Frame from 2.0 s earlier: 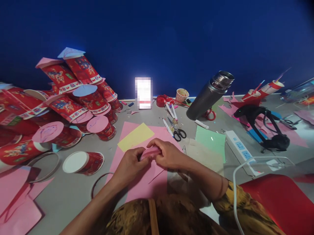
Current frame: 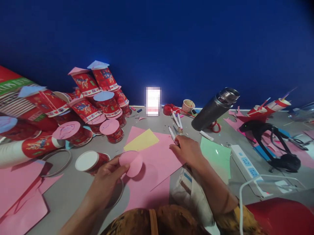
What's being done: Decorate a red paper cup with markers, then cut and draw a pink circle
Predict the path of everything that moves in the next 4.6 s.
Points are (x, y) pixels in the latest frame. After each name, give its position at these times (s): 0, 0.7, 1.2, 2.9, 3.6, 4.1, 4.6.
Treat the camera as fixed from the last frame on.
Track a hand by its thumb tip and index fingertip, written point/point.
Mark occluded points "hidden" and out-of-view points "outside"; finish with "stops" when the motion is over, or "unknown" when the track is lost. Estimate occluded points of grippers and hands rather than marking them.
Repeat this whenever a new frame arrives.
pink paper circle: (131, 163) (146, 157) (155, 154) hidden hidden hidden hidden
white marker with red tip: (176, 120) (176, 120) (176, 120) (176, 120) (174, 115) (172, 135) (173, 143)
left hand: (133, 164)/(132, 160) (130, 157)/(137, 154) (136, 156)/(143, 147) unknown
right hand: (171, 146)/(174, 144) (162, 151)/(166, 159) (154, 158)/(156, 149) (172, 141)/(172, 140) (175, 119)/(174, 114) (173, 151)/(165, 134) (168, 144)/(165, 143)

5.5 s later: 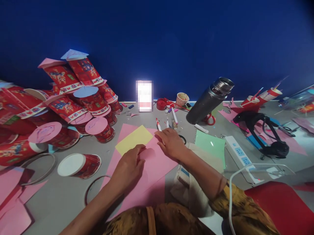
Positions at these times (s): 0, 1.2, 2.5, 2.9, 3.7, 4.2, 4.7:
pink paper circle: (146, 155) (137, 142) (145, 149) stops
white marker with red tip: (159, 127) (178, 138) (157, 135) (158, 134) (157, 132) (157, 138) (151, 146)
yellow paper strip: (134, 140) (145, 149) stops
pink paper sheet: (153, 162) (189, 140) (191, 144) stops
left hand: (141, 159)/(145, 148) (133, 143)/(133, 138) (142, 166)/(148, 155) (142, 168)/(148, 153) (146, 168)/(148, 153) (144, 171)/(147, 156) (146, 168)/(148, 156)
right hand: (159, 142)/(155, 134) (176, 143)/(171, 137) (156, 141)/(149, 139) (155, 139)/(150, 138) (153, 134)/(150, 130) (154, 139)/(154, 139) (148, 147)/(146, 147)

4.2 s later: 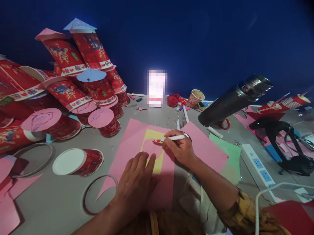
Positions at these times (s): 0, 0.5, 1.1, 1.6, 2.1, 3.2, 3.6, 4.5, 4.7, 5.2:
white marker with red tip: (170, 139) (162, 148) (159, 150) (159, 150) (160, 151) (161, 150) (161, 150) (158, 153) stops
right hand: (165, 139)/(164, 139) (157, 148)/(155, 147) (154, 151)/(152, 149) (154, 151)/(151, 149) (154, 152)/(152, 150) (154, 150)/(154, 149) (154, 150)/(154, 149) (151, 152)/(153, 150) (153, 150)/(156, 149) (154, 151)/(154, 151)

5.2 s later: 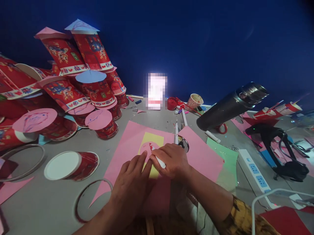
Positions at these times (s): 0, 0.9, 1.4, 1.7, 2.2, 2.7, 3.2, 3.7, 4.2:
white marker with red tip: (158, 157) (161, 155) (167, 147) (166, 145) (159, 150) (164, 148) (171, 145) (166, 146) (170, 146)
right hand: (152, 154)/(152, 155) (154, 152)/(156, 153) (161, 144)/(161, 149) (161, 143)/(160, 146) (152, 150)/(152, 149) (157, 147)/(157, 148) (165, 143)/(165, 148) (160, 144)/(160, 148) (166, 143)/(165, 148)

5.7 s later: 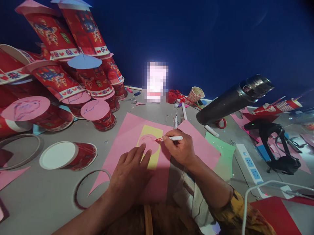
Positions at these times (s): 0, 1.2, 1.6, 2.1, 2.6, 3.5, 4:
white marker with red tip: (169, 138) (158, 141) (155, 142) (157, 143) (153, 144) (156, 150) (157, 150)
right hand: (165, 135)/(165, 142) (153, 141)/(152, 141) (150, 142)/(149, 141) (153, 143)/(152, 143) (149, 144)/(147, 144) (152, 150)/(149, 151) (154, 150)/(150, 151)

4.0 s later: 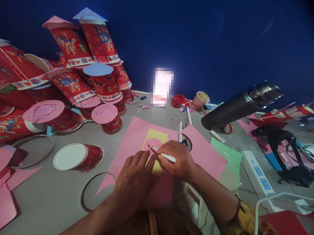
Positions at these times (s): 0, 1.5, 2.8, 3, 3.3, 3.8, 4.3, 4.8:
white marker with red tip: (163, 155) (169, 151) (174, 147) (177, 145) (179, 144) (175, 145) (173, 148) (172, 149)
right hand: (159, 154)/(156, 155) (166, 152)/(164, 153) (172, 147)/(171, 150) (173, 145)/(173, 148) (174, 144)/(174, 147) (173, 145)/(173, 148) (169, 148)/(168, 151) (169, 149)/(167, 152)

